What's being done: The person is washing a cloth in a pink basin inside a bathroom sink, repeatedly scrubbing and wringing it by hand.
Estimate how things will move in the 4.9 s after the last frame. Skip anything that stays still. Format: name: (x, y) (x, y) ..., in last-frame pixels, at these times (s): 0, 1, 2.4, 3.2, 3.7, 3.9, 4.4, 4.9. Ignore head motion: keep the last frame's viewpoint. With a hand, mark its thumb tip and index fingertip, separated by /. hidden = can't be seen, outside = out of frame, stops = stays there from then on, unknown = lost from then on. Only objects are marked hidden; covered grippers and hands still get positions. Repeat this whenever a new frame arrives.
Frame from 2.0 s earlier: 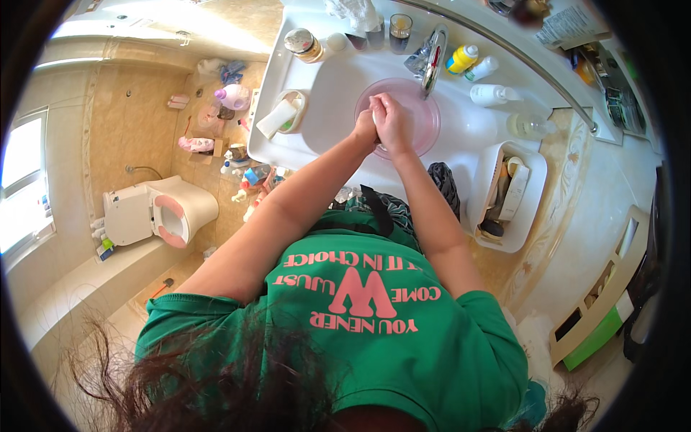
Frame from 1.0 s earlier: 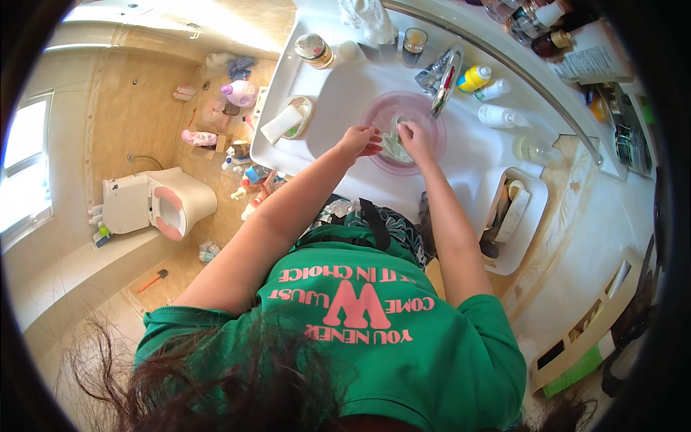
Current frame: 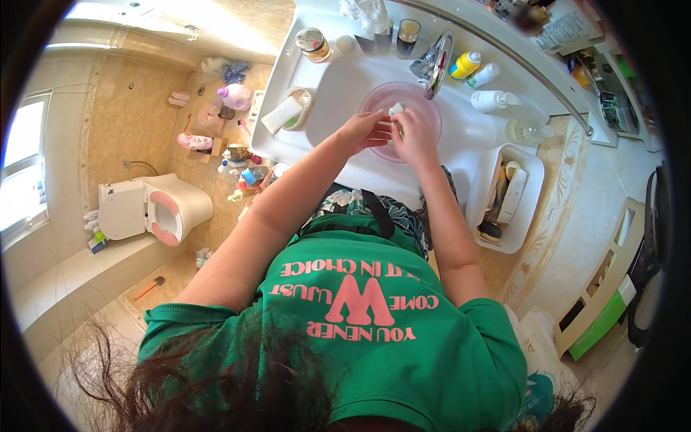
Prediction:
light green cloth: (396, 112) (389, 130) (395, 129) (388, 131) (392, 113) (394, 109) (391, 129) (403, 122)
left hand: (383, 110)/(389, 118) (384, 125)/(378, 115) (395, 122)/(394, 112) (366, 129)/(366, 129) (384, 94)/(399, 111) (388, 94)/(403, 110) (378, 102)/(387, 111) (383, 112)/(380, 107)
right hand: (396, 127)/(396, 120) (419, 132)/(419, 127) (420, 123)/(413, 126) (402, 135)/(397, 133) (377, 132)/(376, 129) (371, 123)/(377, 123) (405, 111)/(406, 112) (428, 124)/(420, 113)

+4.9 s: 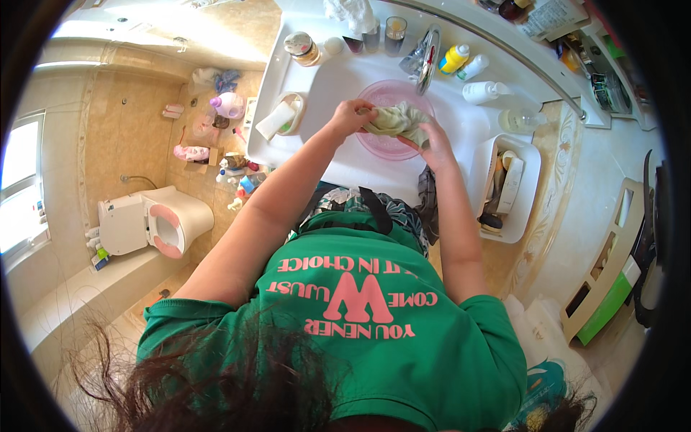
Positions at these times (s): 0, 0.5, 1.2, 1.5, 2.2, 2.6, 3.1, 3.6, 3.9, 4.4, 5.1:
light green cloth: (396, 121) (402, 121) (383, 121) (376, 118) (380, 128) (395, 123) (384, 131) (370, 121) (371, 116) (387, 127) (402, 127)
left hand: (376, 112)/(372, 107) (369, 115)/(369, 117) (362, 127)/(363, 130) (364, 99)/(383, 111) (377, 109)/(391, 111) (379, 114)/(374, 119) (366, 125)/(371, 130) (362, 93)/(386, 105) (372, 91)/(395, 101) (378, 104)/(389, 111) (396, 121)/(389, 102)
right hand: (421, 121)/(413, 110) (439, 123)/(439, 112) (402, 134)/(395, 129) (395, 122)/(381, 114) (391, 113)/(387, 109) (414, 129)/(409, 119) (398, 144)/(393, 139) (385, 126)/(378, 126) (367, 129)/(363, 129) (404, 114)/(395, 110) (411, 119)/(410, 105)

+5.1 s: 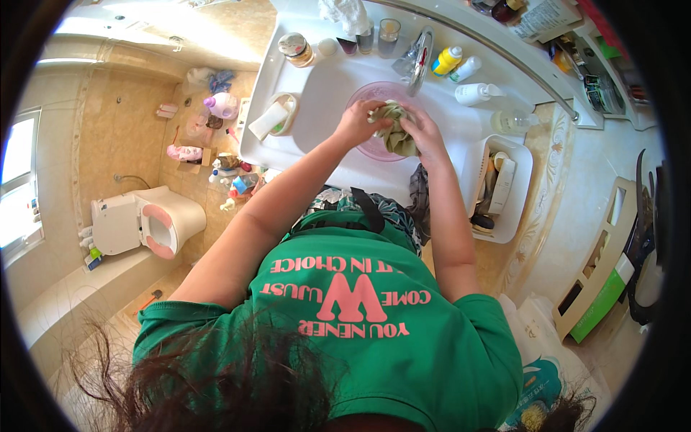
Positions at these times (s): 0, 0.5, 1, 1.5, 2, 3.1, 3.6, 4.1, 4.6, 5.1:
light green cloth: (394, 127) (398, 127) (387, 113) (376, 122) (373, 123) (386, 127) (382, 128) (365, 115) (370, 117) (375, 118)
left hand: (388, 122)/(381, 103) (363, 102)/(363, 101) (369, 121)/(366, 112) (352, 136)/(353, 134) (360, 105)/(376, 119) (367, 108)/(368, 115) (344, 125)/(351, 128) (359, 88)/(378, 103) (373, 102)/(383, 107) (363, 113)/(363, 119)
right hand: (403, 120)/(402, 106) (423, 136)/(427, 130) (412, 135)/(412, 124) (376, 152)/(374, 137) (387, 118)/(382, 117) (410, 125)/(406, 118) (383, 153)/(386, 144) (353, 131)/(361, 126) (355, 115)/(362, 113) (385, 123)/(389, 119)

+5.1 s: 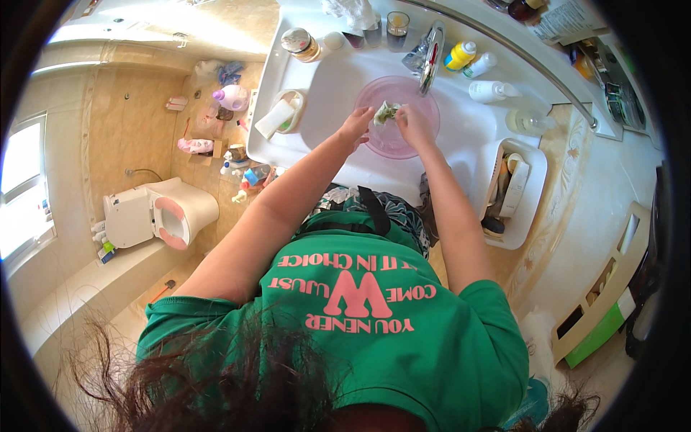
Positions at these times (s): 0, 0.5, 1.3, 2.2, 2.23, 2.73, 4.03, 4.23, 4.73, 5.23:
light green cloth: (385, 113) (400, 118) (389, 115) (383, 111) (384, 112) (388, 123) (395, 121) (388, 117) (389, 117) (368, 111)
left hand: (372, 109)/(374, 114) (369, 118)/(372, 122) (370, 94)/(391, 99) (367, 120)/(370, 122) (367, 120)/(370, 123) (366, 113)/(372, 121) (375, 109)/(378, 115) (374, 117)/(373, 119) (368, 115)/(370, 120) (364, 92)/(385, 96)
right hand: (396, 119)/(400, 114) (392, 132)/(395, 132) (354, 121)/(363, 131) (395, 135)/(387, 121) (394, 139)/(387, 124) (396, 122)/(390, 117) (416, 117)/(415, 102) (405, 136)/(396, 121) (403, 128)/(396, 126) (351, 127)/(356, 121)

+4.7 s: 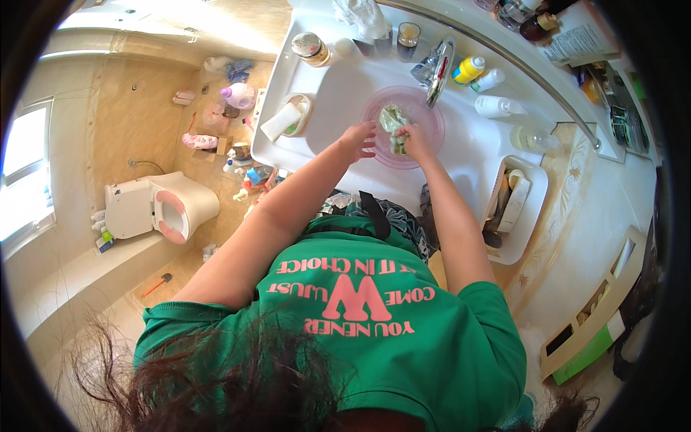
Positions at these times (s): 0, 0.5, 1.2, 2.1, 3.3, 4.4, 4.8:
light green cloth: (394, 126) (375, 120) (380, 137) (400, 134) (377, 141) (391, 136) (383, 130)
left hand: (374, 123)/(376, 128) (371, 100)/(392, 106) (373, 111)/(386, 115) (374, 124)/(374, 128) (381, 113)/(393, 114) (370, 125)/(375, 127) (377, 107)/(393, 118)
right hand: (408, 137)/(401, 135) (357, 135)/(362, 129) (390, 113)/(388, 115) (399, 136)/(404, 135) (383, 115)/(386, 119) (405, 142)/(398, 136) (399, 127)/(388, 124)

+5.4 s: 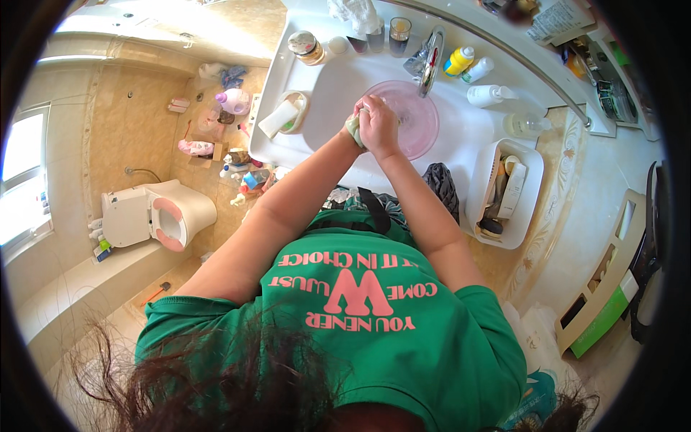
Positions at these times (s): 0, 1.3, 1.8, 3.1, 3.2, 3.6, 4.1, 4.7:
light green cloth: (355, 130) (389, 126) (373, 116) (386, 124) (384, 127) (389, 133) (371, 111) (376, 126)
left hand: (370, 98)/(390, 104) (371, 117)/(373, 122) (366, 90)/(389, 100) (375, 122)/(374, 123) (372, 122)/(374, 124) (373, 117)/(374, 122) (374, 87)/(391, 101) (382, 110)/(394, 112)
right hand: (365, 111)/(361, 111) (403, 130)/(395, 128) (364, 134)/(354, 129) (398, 146)/(393, 129) (394, 152)/(390, 137) (402, 127)/(395, 121) (369, 134)/(360, 127) (387, 110)/(386, 105)

